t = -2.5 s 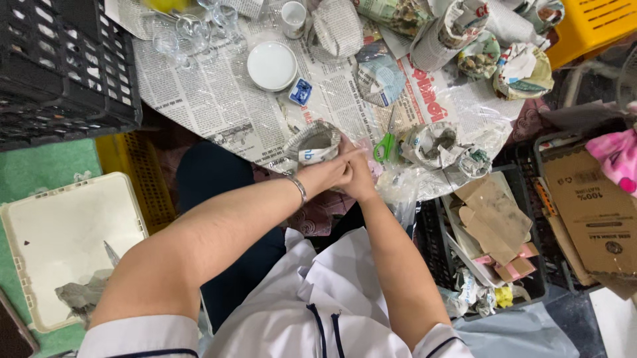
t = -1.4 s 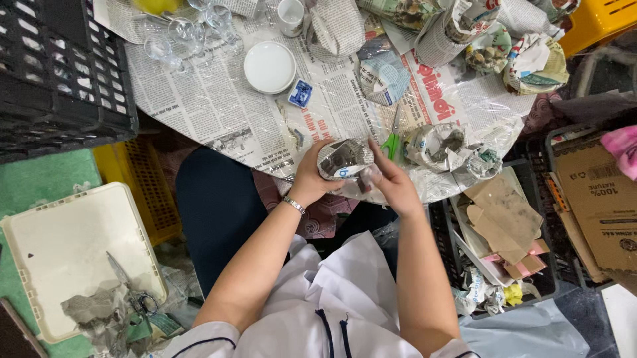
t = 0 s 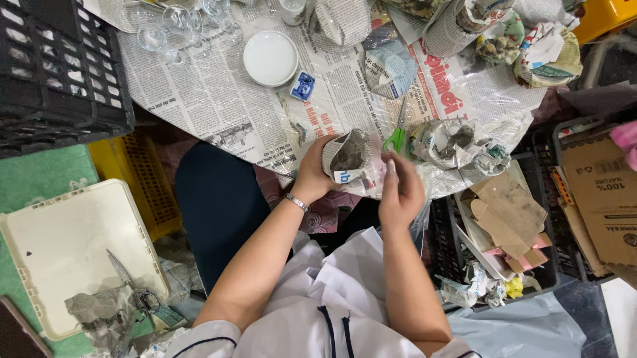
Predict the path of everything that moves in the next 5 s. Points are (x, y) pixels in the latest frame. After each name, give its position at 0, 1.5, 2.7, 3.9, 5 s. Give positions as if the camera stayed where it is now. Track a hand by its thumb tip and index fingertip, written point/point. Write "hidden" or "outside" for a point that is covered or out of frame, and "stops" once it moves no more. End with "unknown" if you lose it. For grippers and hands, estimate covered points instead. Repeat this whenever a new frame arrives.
left hand: (350, 176)/(337, 137) (351, 185)/(339, 137) (341, 184)/(357, 148) (345, 183)/(336, 134) (346, 151)/(343, 135)
right hand: (384, 168)/(390, 153) (335, 180)/(346, 150) (340, 174)/(372, 133) (346, 161)/(349, 140) (359, 161)/(360, 142)

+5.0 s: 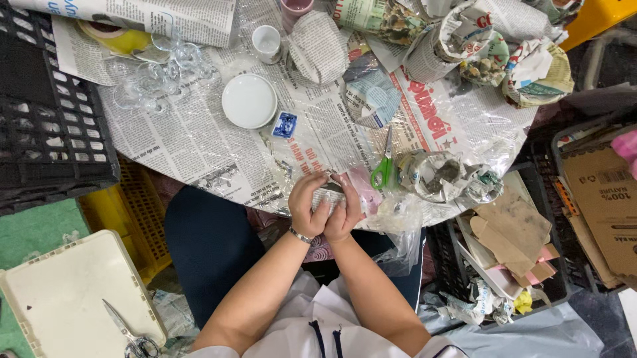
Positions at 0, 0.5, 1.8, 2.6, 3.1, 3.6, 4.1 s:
newspaper-wrapped cup: (328, 193) (328, 193) (335, 137) (326, 125) stops
left hand: (327, 197)/(323, 178) (325, 197)/(320, 166) (347, 154)/(318, 110) (342, 154)/(307, 102) (164, 282)/(147, 268) outside outside
right hand: (341, 202)/(342, 182) (348, 185)/(340, 172) (351, 153)/(326, 154) (343, 166)/(333, 156) (307, 211)/(304, 198) (307, 218)/(304, 204) (303, 219)/(300, 207)

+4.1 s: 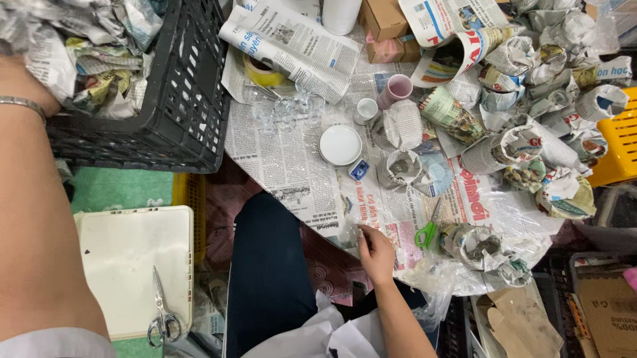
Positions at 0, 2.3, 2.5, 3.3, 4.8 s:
heap of crumpled newspaper scraps: (88, 50) hidden (58, 43) (67, 23) (114, 50)
right hand: (361, 237)/(360, 226) (353, 230)/(360, 213) (243, 219)/(236, 208) (152, 82)/(146, 69) outside

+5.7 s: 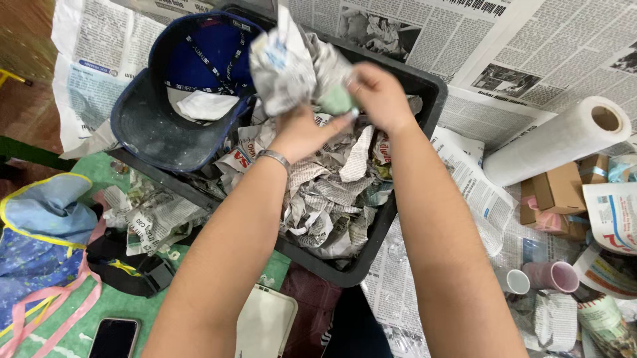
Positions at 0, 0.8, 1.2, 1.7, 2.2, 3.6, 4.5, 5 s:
large newspaper sheet with black headline: (294, 68) (320, 84) (318, 82) (331, 79) (341, 59) (308, 45) (343, 37) (331, 37)
left hand: (346, 110)/(311, 91) (322, 167)/(321, 169) (323, 165)/(324, 166) (330, 156)/(345, 141) (341, 91)/(307, 39) (306, 65)/(263, 10) (299, 61)/(276, 32) (258, 44)/(268, 38)
right hand: (351, 89)/(343, 83) (335, 114)/(348, 71) (327, 105)/(344, 79) (369, 48)/(357, 47) (378, 46)/(369, 54) (337, 79)/(354, 53) (433, 27)/(433, 15) (424, 35)/(423, 25)

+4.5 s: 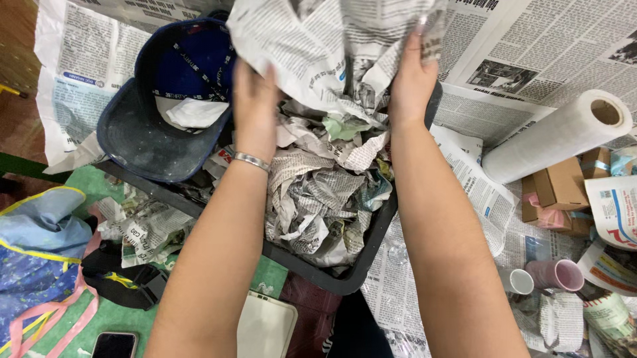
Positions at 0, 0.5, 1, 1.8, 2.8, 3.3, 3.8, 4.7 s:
large newspaper sheet with black headline: (328, 48) (316, 48) (305, 49) (301, 50) (302, 99) hidden hidden hidden
newspaper sheet with blue headline: hidden hidden hidden hidden hidden (305, 109) (334, 41) (310, 44)
heap of crumpled newspaper scraps: (320, 194) (320, 194) (320, 194) (320, 194) (315, 181) (317, 189) (320, 191) (323, 191)
left hand: (286, 73)/(263, 47) (244, 60)/(254, 53) (225, 57)/(238, 53) (219, 57)/(230, 53) (286, 108)/(278, 88) (326, 166)/(322, 142) (324, 163)/(323, 134) (249, 71)/(258, 70)
right hand: (416, 33)/(416, 21) (408, 41)/(407, 31) (397, 36)/(397, 26) (396, 34)/(391, 30) (320, 126)/(329, 126) (319, 128)/(326, 110) (369, 59)/(365, 46) (406, 37)/(400, 27)

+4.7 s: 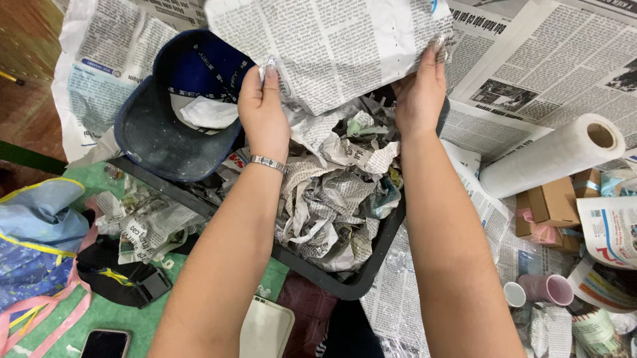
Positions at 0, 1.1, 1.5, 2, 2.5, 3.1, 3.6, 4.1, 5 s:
newspaper sheet with blue headline: (333, 48) (314, 116) hidden hidden hidden hidden hidden hidden hidden
crumpled newspaper piece with blue corner: hidden hidden (361, 41) (333, 68) (302, 58) (324, 64) (306, 71) (314, 77) hidden
heap of crumpled newspaper scraps: (333, 194) (329, 187) (335, 190) (333, 193) (333, 193) (332, 193) (332, 193) (338, 196) (313, 174)
left hand: (271, 69)/(281, 69) (337, 153)/(334, 143) (346, 149)/(333, 130) (326, 84)/(317, 67) (304, 68)/(306, 80) (323, 80)/(322, 73) (308, 124)/(310, 119) (310, 132)/(314, 122) (299, 239)/(320, 212)
right hand: (429, 49)/(422, 38) (394, 114)/(403, 113) (393, 64)/(391, 62) (363, 83)/(357, 83) (376, 73)/(369, 82) (379, 136)/(379, 131) (377, 90)/(375, 81) (385, 77)/(409, 52) (335, 158)/(340, 146)

